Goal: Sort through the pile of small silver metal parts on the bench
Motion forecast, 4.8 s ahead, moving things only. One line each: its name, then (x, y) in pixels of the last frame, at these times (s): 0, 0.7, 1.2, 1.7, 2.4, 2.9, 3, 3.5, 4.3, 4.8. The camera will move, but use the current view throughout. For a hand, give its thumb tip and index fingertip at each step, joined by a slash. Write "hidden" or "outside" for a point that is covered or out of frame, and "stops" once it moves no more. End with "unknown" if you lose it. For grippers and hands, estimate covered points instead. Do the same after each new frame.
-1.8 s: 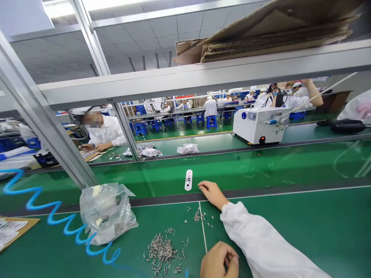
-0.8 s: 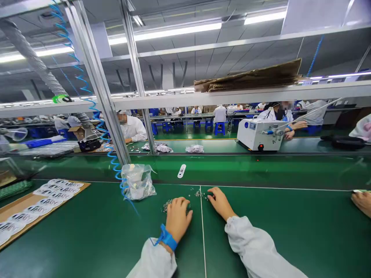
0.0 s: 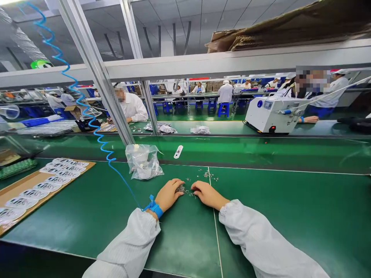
tangled clump of small silver metal parts: (180, 188) (180, 188) (180, 188) (180, 188) (180, 188) (178, 185) (178, 186) (176, 193) (183, 184) (175, 181)
small bunch of silver metal springs: hidden hidden (204, 191) (213, 196) hidden hidden hidden hidden hidden hidden
left hand: (182, 192)/(185, 183) (179, 184)/(185, 183) (196, 188)/(196, 189) (212, 200)/(214, 196) (204, 195)/(205, 196) (180, 190)/(180, 183) (180, 190)/(180, 186) (179, 196)/(179, 195) (181, 181)/(185, 184) (178, 179)/(177, 182)
right hand: (198, 189)/(194, 187) (195, 185)/(191, 186) (208, 191)/(204, 189) (215, 195)/(219, 193) (207, 201)/(205, 196) (202, 201)/(200, 191) (202, 200)/(200, 195) (207, 187)/(206, 190) (183, 190)/(182, 180) (187, 181)/(185, 182)

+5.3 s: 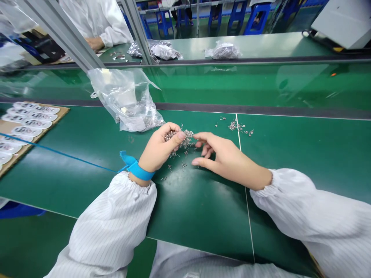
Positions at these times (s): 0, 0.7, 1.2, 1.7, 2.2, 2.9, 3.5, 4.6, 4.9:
tangled clump of small silver metal parts: (180, 137) (190, 140) (185, 136) (204, 128) (201, 134) (195, 133) (180, 130) (205, 136) (203, 138)
left hand: (186, 132)/(181, 136) (198, 135)/(196, 136) (192, 132)/(194, 126) (221, 122)/(209, 129) (216, 128)/(210, 135) (202, 119)/(197, 129) (186, 120)/(186, 123) (206, 133)/(204, 130) (198, 130)/(197, 131)
right hand: (196, 161)/(193, 142) (208, 153)/(205, 149) (215, 174)/(210, 178) (219, 168)/(221, 161) (220, 163)/(220, 162) (218, 158)/(216, 161) (218, 159)/(217, 162) (222, 132)/(217, 130) (220, 137)/(219, 136)

